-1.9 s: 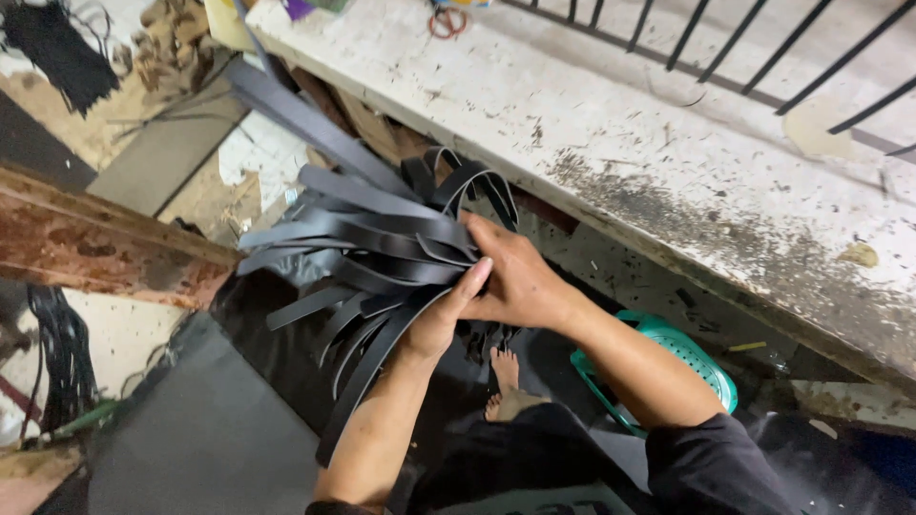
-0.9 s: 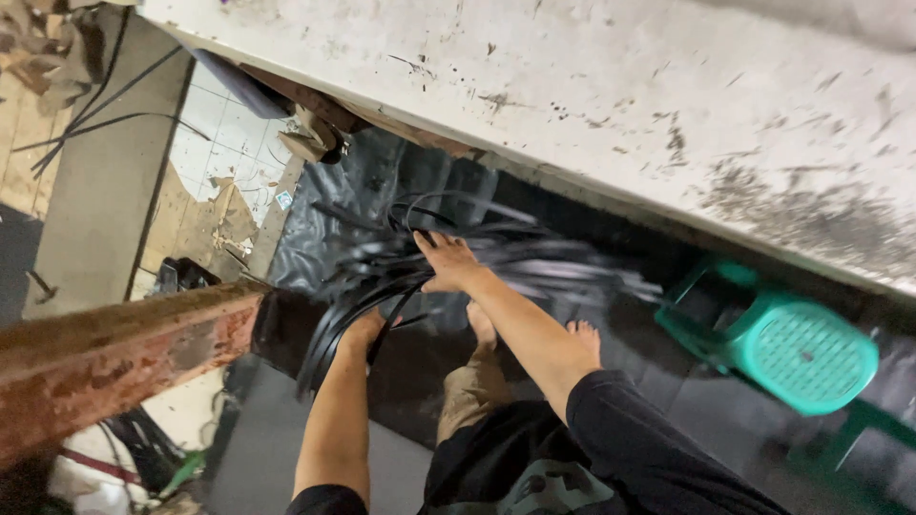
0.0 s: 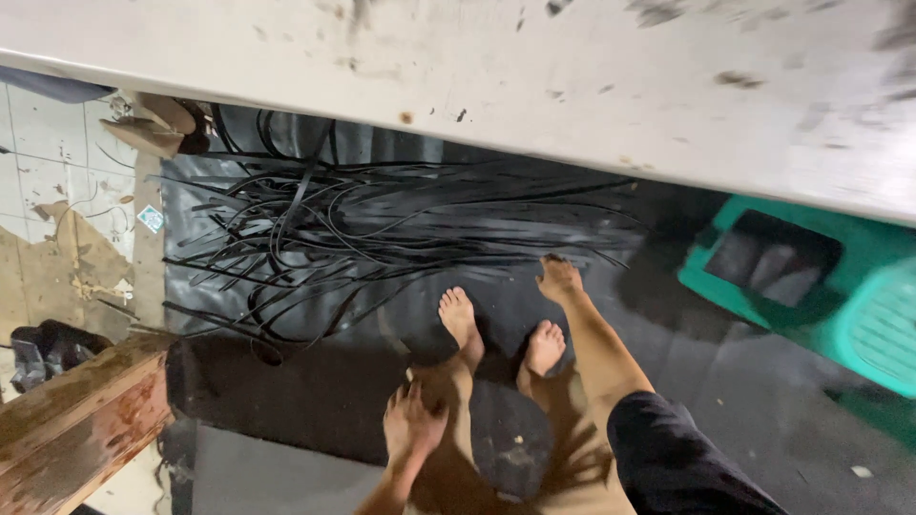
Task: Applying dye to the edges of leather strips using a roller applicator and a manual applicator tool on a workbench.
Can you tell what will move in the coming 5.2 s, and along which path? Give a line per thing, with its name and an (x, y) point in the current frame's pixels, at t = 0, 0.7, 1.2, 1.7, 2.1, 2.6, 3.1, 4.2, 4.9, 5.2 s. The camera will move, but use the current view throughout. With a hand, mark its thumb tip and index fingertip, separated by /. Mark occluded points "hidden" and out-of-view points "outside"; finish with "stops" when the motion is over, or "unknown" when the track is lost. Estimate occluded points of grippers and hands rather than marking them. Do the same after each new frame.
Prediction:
long black leather strip: hidden (538, 200) (530, 197) (559, 235) outside hidden hidden hidden hidden hidden
right hand: (537, 276)/(543, 261) (534, 226)/(533, 221) (526, 213)/(527, 214) (542, 251)/(550, 236) outside unknown

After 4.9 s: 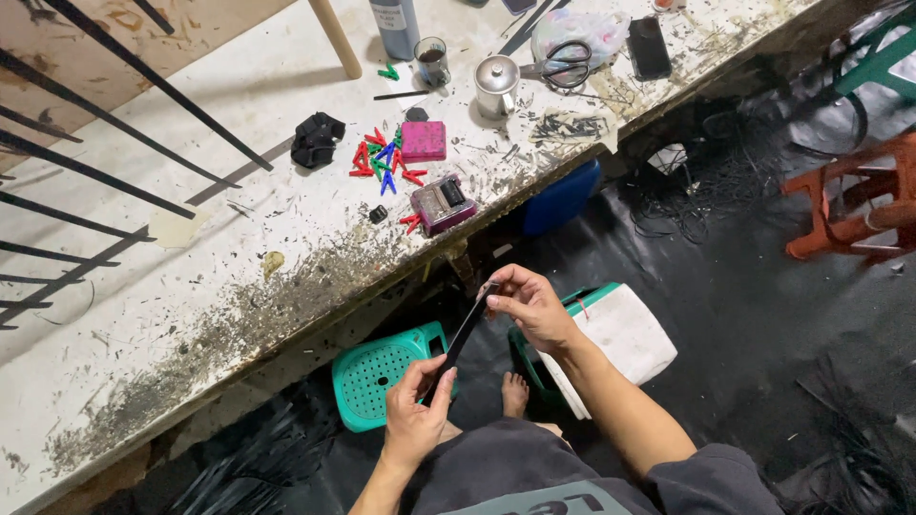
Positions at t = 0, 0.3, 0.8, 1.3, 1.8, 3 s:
long black leather strip: (462, 336) (498, 319) (501, 278) (331, 298) (292, 286) (260, 285)
left hand: (452, 375)/(448, 362) (492, 351)/(484, 338) (532, 311)/(525, 303) (117, 324)/(104, 339) (66, 381)/(88, 374) (107, 444)/(105, 438)
right hand: (489, 301)/(492, 287) (529, 272)/(532, 258) (553, 263)/(520, 259) (534, 282)/(534, 279) (485, 201)/(490, 186) (403, 164)/(402, 153)

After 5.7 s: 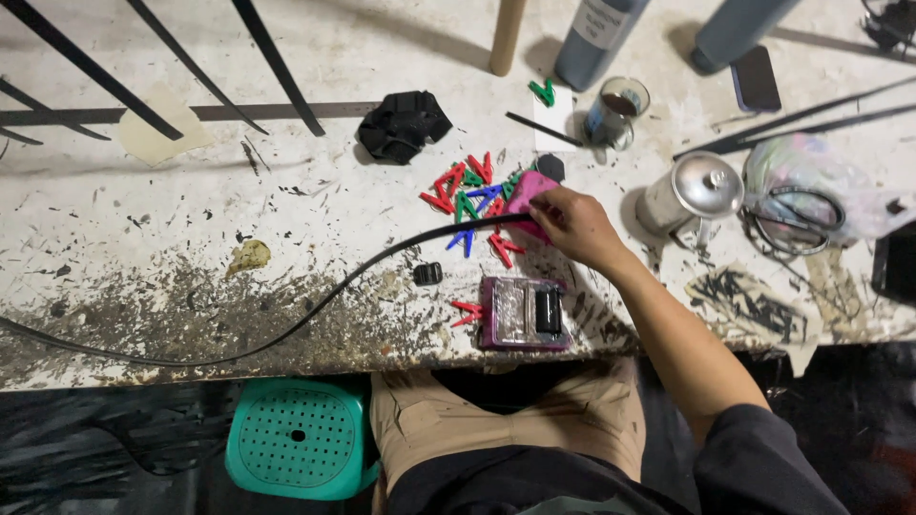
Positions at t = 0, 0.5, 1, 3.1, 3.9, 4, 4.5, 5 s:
long black leather strip: (293, 329) (247, 337) (288, 328) (340, 321) (289, 370) stops
long black leather strip: (809, 114) (809, 114) (809, 114) hidden (606, 439) (598, 435) (590, 404) (589, 396)
right hand: (533, 218)/(533, 209) (535, 227)/(531, 221) (540, 240)/(536, 229) unknown

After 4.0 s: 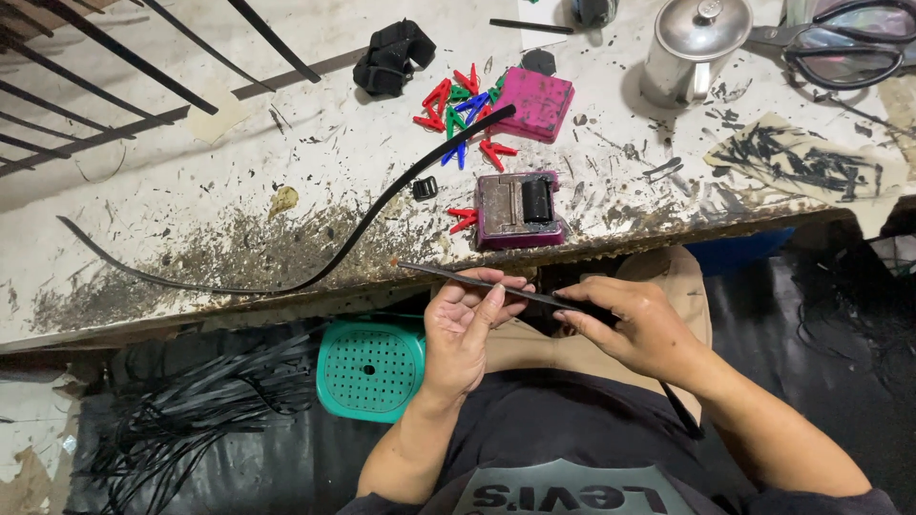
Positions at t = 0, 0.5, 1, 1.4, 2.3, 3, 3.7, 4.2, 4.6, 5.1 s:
long black leather strip: (541, 298) (542, 271) (550, 267) (549, 269) (531, 266) (501, 279) (563, 274) (567, 273) (570, 274) (563, 264)
left hand: (500, 287)/(502, 275) (460, 269)/(457, 263) (438, 270)/(438, 265) (429, 273)/(428, 268) (357, 263)/(358, 254) (326, 266)/(322, 259) (396, 274)/(397, 270) (401, 271)/(399, 265) (409, 270)/(404, 257) (395, 264)/(400, 257)
right hand: (565, 316)/(556, 300) (581, 289)/(568, 278) (592, 282)/(576, 272) (596, 285)/(579, 273) (597, 282)/(579, 277) (595, 287)/(602, 310) (665, 288)/(652, 283) (672, 282)/(657, 284) (675, 282)/(664, 279) (666, 273)/(659, 300)

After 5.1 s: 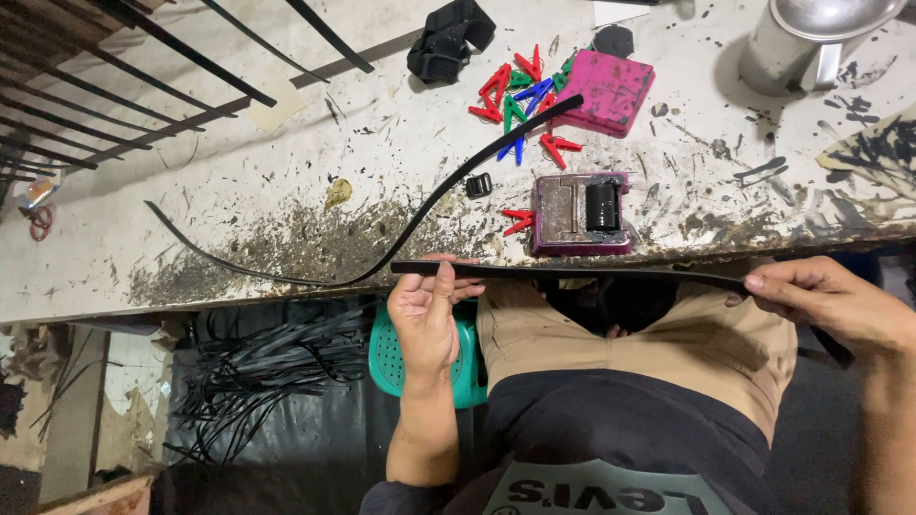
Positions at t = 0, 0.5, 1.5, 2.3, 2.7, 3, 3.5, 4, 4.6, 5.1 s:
long black leather strip: (630, 275) (619, 267) (524, 269) (558, 279) (564, 278) (569, 277) (575, 272) (576, 275) (536, 242) (526, 206)
left hand: (446, 268)/(451, 260) (435, 261)/(437, 252) (305, 228)/(306, 233) (319, 272)/(299, 255) (325, 277)/(303, 266) (324, 281)/(299, 271) (330, 292)/(304, 290) (337, 289)/(314, 287) (349, 217)/(332, 201) (363, 207)/(348, 201)
right hand: (750, 284)/(739, 313) (740, 292)/(749, 314) (699, 298)/(702, 333) (753, 302)/(729, 281) (754, 299)/(731, 277) (748, 296)/(733, 278) (774, 272)/(762, 253) (756, 282)/(749, 263) (649, 261)/(626, 255) (629, 212)/(619, 203)

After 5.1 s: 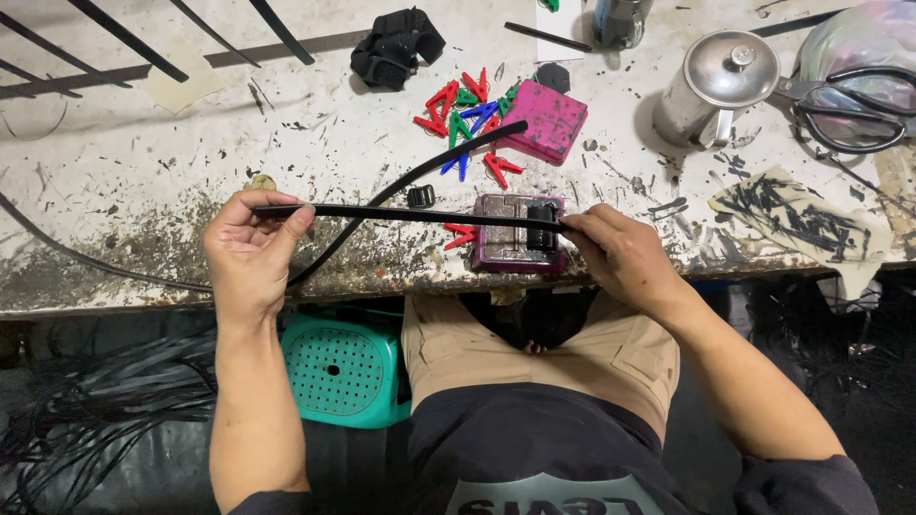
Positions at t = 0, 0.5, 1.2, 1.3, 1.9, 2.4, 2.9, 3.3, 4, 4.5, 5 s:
long black leather strip: (479, 220) (478, 226) (482, 240) (484, 241) (490, 359) (306, 370) (276, 272) (313, 267) (351, 260) (342, 240) (349, 238)
left hand: (305, 207)/(287, 199) (312, 229)/(312, 226) (300, 238)/(302, 224) (296, 237)/(295, 219) (374, 313)/(365, 253) (292, 418)/(288, 348) (273, 301)/(294, 270) (280, 268)/(285, 276) (303, 273)/(311, 265) (297, 259)/(300, 246) (294, 250)/(300, 238)
right hand: (570, 234)/(562, 225) (568, 231)/(558, 226) (583, 240)/(573, 240) (584, 248)/(578, 244) (517, 378)/(505, 354) (433, 343)/(440, 342) (458, 301)/(446, 298) (462, 275)/(466, 269) (499, 254)/(501, 252) (527, 227)/(515, 225) (528, 227)/(518, 221)

